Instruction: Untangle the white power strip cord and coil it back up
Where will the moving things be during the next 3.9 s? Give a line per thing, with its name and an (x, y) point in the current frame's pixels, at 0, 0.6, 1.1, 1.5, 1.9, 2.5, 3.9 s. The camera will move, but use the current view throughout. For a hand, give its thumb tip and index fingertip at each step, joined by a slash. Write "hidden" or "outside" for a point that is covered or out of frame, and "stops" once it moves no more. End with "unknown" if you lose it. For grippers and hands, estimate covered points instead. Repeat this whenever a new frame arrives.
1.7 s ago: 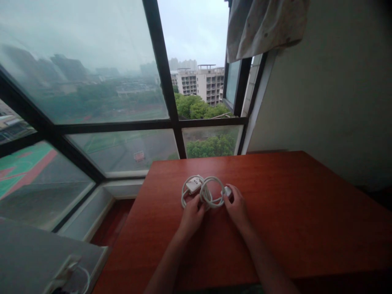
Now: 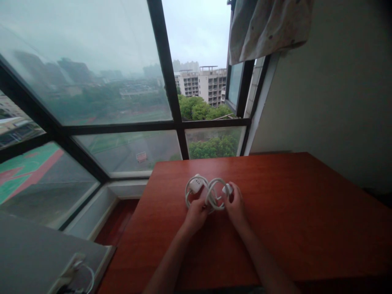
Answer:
white power strip with cord: (206, 191) (211, 193) (209, 193) (209, 192) (209, 192) (210, 194) (215, 193)
left hand: (216, 206)/(218, 206) (209, 196)/(212, 194) (197, 185)/(200, 183) (197, 182)/(199, 180) (202, 176)/(203, 174) (194, 183)/(201, 180) (212, 184)/(214, 180)
right hand: (226, 194)/(229, 183) (230, 191)/(230, 182) (222, 193)/(221, 188) (223, 193)/(219, 188) (225, 193)/(222, 191) (229, 190)/(224, 191) (227, 191)/(220, 197)

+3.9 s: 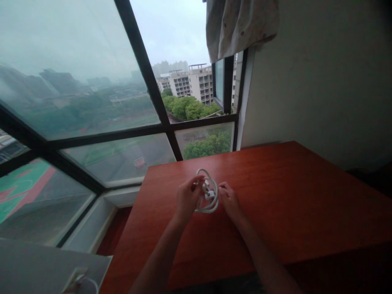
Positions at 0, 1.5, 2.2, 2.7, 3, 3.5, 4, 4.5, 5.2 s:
white power strip with cord: (207, 191) (208, 193) (200, 198) (195, 201) (194, 206) (192, 197) (189, 197) (190, 192) (187, 192)
left hand: (203, 183)/(205, 179) (203, 192)/(204, 194) (193, 193)/(196, 195) (181, 212)/(183, 209) (176, 230)/(176, 223) (185, 228)/(190, 222) (185, 215)/(190, 217) (189, 200)/(193, 200) (192, 201)/(193, 193)
right hand: (218, 188)/(213, 194) (227, 206)/(224, 210) (243, 200)/(244, 203) (219, 212)/(218, 211) (204, 214)/(199, 215) (188, 219)/(183, 214) (196, 198)/(197, 197) (197, 200)/(196, 200) (193, 201)/(187, 193)

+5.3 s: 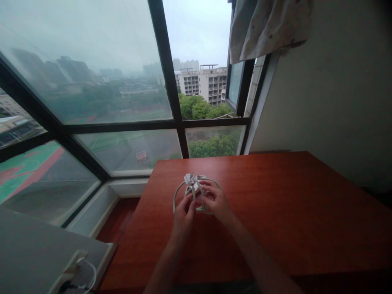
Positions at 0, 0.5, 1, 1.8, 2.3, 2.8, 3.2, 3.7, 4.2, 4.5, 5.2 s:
white power strip with cord: (195, 189) (193, 191) (194, 192) (195, 193) (196, 192) (199, 187) (203, 190) (207, 197) stops
left hand: (197, 202)/(198, 193) (186, 212)/(190, 204) (193, 209)/(197, 200) (192, 210)/(197, 201) (192, 210)/(199, 201) (207, 183)/(205, 182) (200, 186)/(200, 177) (195, 188)/(195, 182) (193, 188)/(189, 188) (193, 189)/(188, 186) (187, 182)/(188, 185)
right hand: (202, 197)/(196, 189) (204, 198)/(199, 187) (201, 203)/(197, 191) (208, 186)/(203, 187) (208, 188)/(205, 183) (208, 189)/(205, 188) (212, 184)/(211, 182) (246, 183)/(247, 180) (252, 188)/(252, 187) (242, 191)/(239, 186) (235, 212)/(227, 209)

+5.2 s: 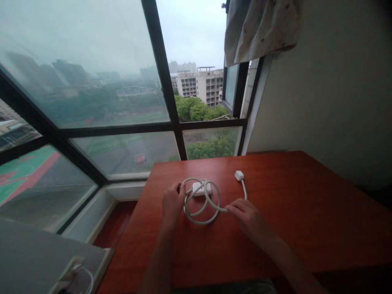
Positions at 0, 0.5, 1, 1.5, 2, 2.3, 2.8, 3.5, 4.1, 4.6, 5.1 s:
left hand: (185, 184)/(186, 187) (189, 185)/(188, 179) (200, 193)/(196, 183) (191, 204)/(193, 200) (197, 202)/(195, 203) (196, 201)/(195, 201) (189, 197)/(188, 200) (178, 196)/(178, 202) (181, 202)/(178, 208) (196, 212)/(192, 219) (192, 195)/(191, 195)
right hand: (232, 213)/(224, 211) (255, 205)/(248, 203) (220, 218)/(214, 213) (212, 220)/(209, 221) (222, 215)/(219, 215) (215, 216)/(217, 214) (215, 210)/(217, 210) (213, 205)/(217, 211) (221, 198)/(225, 207) (215, 206)/(218, 215) (218, 207)/(218, 210)

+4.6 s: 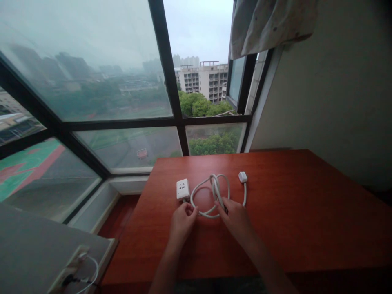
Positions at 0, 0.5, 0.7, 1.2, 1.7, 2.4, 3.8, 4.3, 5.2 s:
white power strip with cord: (212, 193) (209, 191) (209, 190) (209, 188) (205, 186) (205, 178) (197, 199) (202, 204) (204, 203)
left hand: (197, 207)/(194, 213) (194, 191)/(193, 191) (197, 194)/(195, 192) (192, 197)/(192, 193) (177, 191)/(179, 185) (187, 184)/(184, 175) (167, 200)/(165, 193) (192, 234)/(186, 214) (202, 240)/(203, 226)
right hand: (217, 202)/(220, 211) (220, 203)/(220, 205) (221, 207)/(221, 208) (200, 211)/(191, 203) (203, 203)/(201, 204) (220, 180)/(211, 178) (217, 205)/(213, 205) (220, 190)/(217, 189) (219, 190)/(215, 189)

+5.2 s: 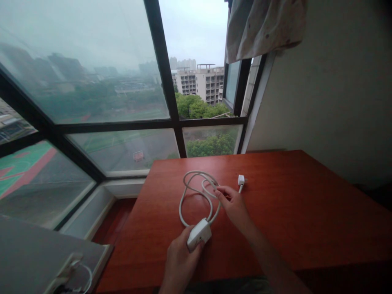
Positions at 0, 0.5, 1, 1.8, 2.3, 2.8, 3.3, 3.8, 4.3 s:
white power strip with cord: (202, 206) (202, 200) (201, 203) (204, 203) (208, 203) (211, 202) (211, 195) (209, 198) (211, 207)
left hand: (200, 244)/(201, 229) (200, 230)/(202, 221) (197, 237)/(201, 225) (193, 239)/(196, 226) (195, 237)/(198, 226) (213, 234)/(213, 224) (226, 220)/(222, 213) (187, 208)/(202, 215) (193, 202)/(195, 198)
right hand: (216, 192)/(212, 191) (207, 212)/(205, 211) (213, 209)/(208, 208) (228, 192)/(224, 193) (248, 172)/(245, 168) (239, 176)/(239, 171) (210, 180)/(210, 178) (197, 214)/(192, 212) (218, 231)/(213, 233)

